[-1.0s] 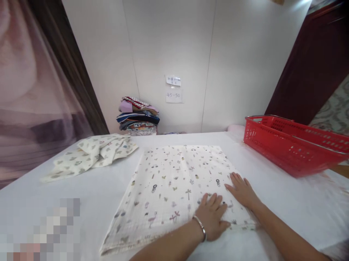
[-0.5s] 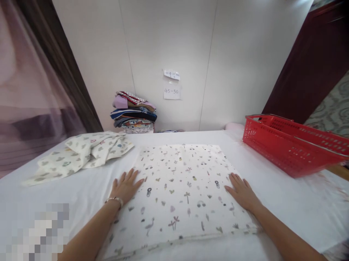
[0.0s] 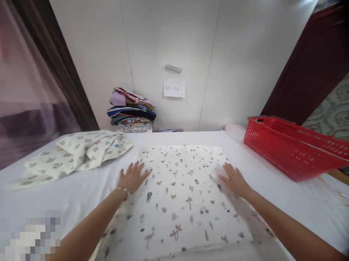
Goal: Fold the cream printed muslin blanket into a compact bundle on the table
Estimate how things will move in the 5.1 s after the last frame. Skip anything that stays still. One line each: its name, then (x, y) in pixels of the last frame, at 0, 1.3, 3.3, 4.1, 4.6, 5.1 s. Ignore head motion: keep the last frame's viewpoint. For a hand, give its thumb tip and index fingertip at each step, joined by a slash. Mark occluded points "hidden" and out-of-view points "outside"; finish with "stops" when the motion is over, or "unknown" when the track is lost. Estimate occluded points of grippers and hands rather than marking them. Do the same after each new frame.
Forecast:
cream printed muslin blanket: (183, 187) (181, 185) (193, 184) (201, 191) (198, 192) (196, 193)
left hand: (149, 172)/(143, 164) (155, 155)/(147, 150) (145, 197)/(141, 182) (144, 224)/(142, 201) (97, 260)/(103, 250) outside
right hand: (220, 177)/(221, 167) (207, 150)/(211, 147) (208, 158)/(209, 152) (209, 205)/(203, 187) (207, 215)/(202, 195) (207, 214)/(202, 195)

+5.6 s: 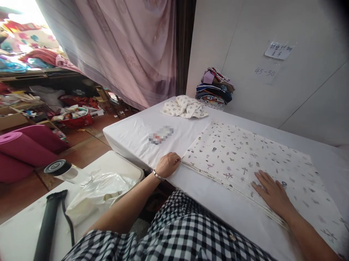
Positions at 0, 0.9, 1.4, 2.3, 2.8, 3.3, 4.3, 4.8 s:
cream printed muslin blanket: (255, 164) (254, 163) (250, 161) (256, 166) (256, 163) (255, 162) (248, 160) (242, 157)
left hand: (179, 162)/(181, 162) (177, 162)/(181, 161) (203, 156)/(202, 147) (189, 163)/(192, 161) (191, 162)/(191, 162) (189, 163)/(191, 164) (181, 160)/(188, 161) (182, 160)/(186, 159)
right hand: (255, 185)/(255, 174) (252, 184)/(253, 174) (252, 183)/(253, 173) (215, 175)/(211, 171) (203, 170)/(201, 169) (202, 171)/(199, 172) (215, 179)/(213, 170) (232, 190)/(232, 171)

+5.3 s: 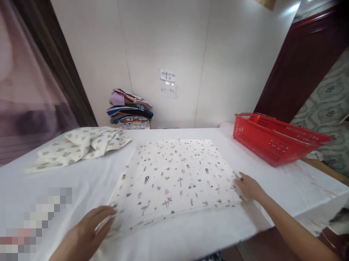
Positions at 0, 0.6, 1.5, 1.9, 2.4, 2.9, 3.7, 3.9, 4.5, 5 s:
cream printed muslin blanket: (176, 174) (172, 173) (170, 170) (171, 167) (173, 165) stops
right hand: (236, 179)/(239, 173) (241, 188)/(243, 192) (246, 181)/(240, 181) (252, 176)/(246, 173) (249, 189)/(248, 186) (250, 185)/(250, 179) (250, 189)/(250, 180) (250, 187)/(251, 178) (251, 189)/(252, 180) (254, 188)/(252, 180)

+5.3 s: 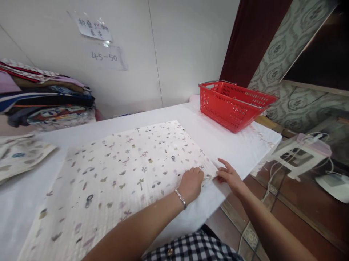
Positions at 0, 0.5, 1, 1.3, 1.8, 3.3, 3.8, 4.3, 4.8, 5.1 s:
cream printed muslin blanket: (124, 173) (124, 178) (127, 179) (127, 179) (128, 177) (132, 181) (93, 203) (90, 204) (89, 207) (86, 210)
left hand: (198, 180)/(202, 178) (189, 188)/(194, 186) (211, 180)/(204, 170) (209, 174)/(206, 167) (206, 174)/(206, 167) unknown
right hand: (217, 172)/(217, 160) (218, 173)/(218, 160) (210, 166)/(209, 151) (210, 168)/(209, 153) (192, 140)/(188, 144) (103, 126)/(106, 113) (66, 156)/(74, 140) (59, 160)/(68, 149) (72, 182)/(50, 192) (66, 188)/(51, 199)

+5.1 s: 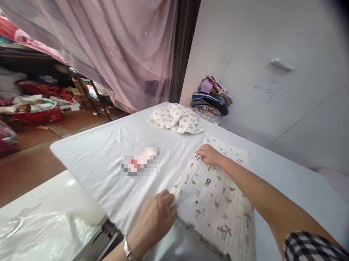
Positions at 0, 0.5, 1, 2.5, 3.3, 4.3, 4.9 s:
cream printed muslin blanket: (217, 188) (215, 186) (221, 187) (229, 193) (226, 193) (221, 186) (217, 184)
left hand: (171, 207)/(170, 213) (167, 206)/(168, 210) (190, 201)/(195, 182) (198, 226)/(200, 201) (192, 224)/(194, 198) (196, 206)/(195, 185) (217, 182)/(212, 165)
right hand: (205, 157)/(195, 155) (201, 155)/(194, 150) (196, 163)/(197, 153) outside/(247, 235) outside/(245, 231) (228, 211)/(235, 196) (225, 176)/(232, 169)

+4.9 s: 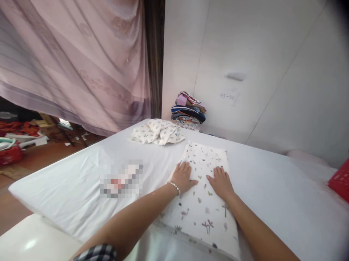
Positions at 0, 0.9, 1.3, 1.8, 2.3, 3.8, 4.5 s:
cream printed muslin blanket: (202, 185) (203, 183) (202, 185) (202, 187) (201, 190) (259, 222) (224, 176)
left hand: (200, 182)/(194, 168) (195, 180)/(190, 167) (196, 181)/(190, 168) (181, 180)/(179, 170) (169, 196)/(165, 178) (213, 161)/(209, 161) unknown
right hand: (208, 176)/(215, 168) (216, 156)/(221, 153) (211, 167)/(214, 161) (230, 223)/(225, 205) (233, 237)/(239, 216) (332, 235)/(338, 235) (258, 162)/(268, 162)

